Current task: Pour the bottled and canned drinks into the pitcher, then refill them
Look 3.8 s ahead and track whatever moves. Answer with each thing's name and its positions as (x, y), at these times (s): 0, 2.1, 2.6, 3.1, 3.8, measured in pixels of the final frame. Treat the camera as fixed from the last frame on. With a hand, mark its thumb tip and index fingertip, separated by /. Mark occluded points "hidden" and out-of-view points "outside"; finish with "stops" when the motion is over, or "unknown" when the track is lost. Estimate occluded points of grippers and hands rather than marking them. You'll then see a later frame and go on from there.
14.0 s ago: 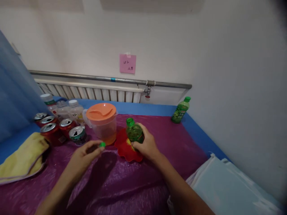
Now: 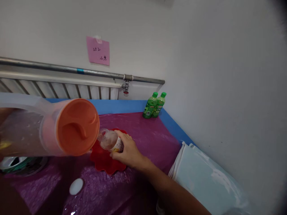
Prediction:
clear bottle with white and yellow label: (111, 141) (124, 138) (127, 137) (125, 138) (116, 147)
white bottle cap: (76, 186) (76, 186) (76, 186) (76, 186) (103, 139)
right hand: (111, 154)/(112, 131) (121, 146)/(122, 128) (123, 145)/(124, 128) (122, 146)/(123, 128) (117, 157)/(115, 135)

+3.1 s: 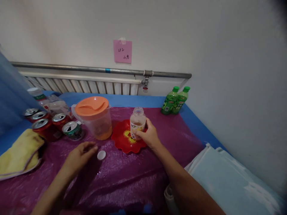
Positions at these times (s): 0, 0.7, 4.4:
clear bottle with white and yellow label: (138, 124) (129, 129) (159, 103)
white bottle cap: (101, 155) (119, 120) (164, 92)
left hand: (99, 145)/(96, 144) (123, 123)/(117, 118) (63, 98)/(55, 94)
right hand: (134, 130)/(138, 117) (130, 139)/(130, 121) (150, 123)/(150, 121)

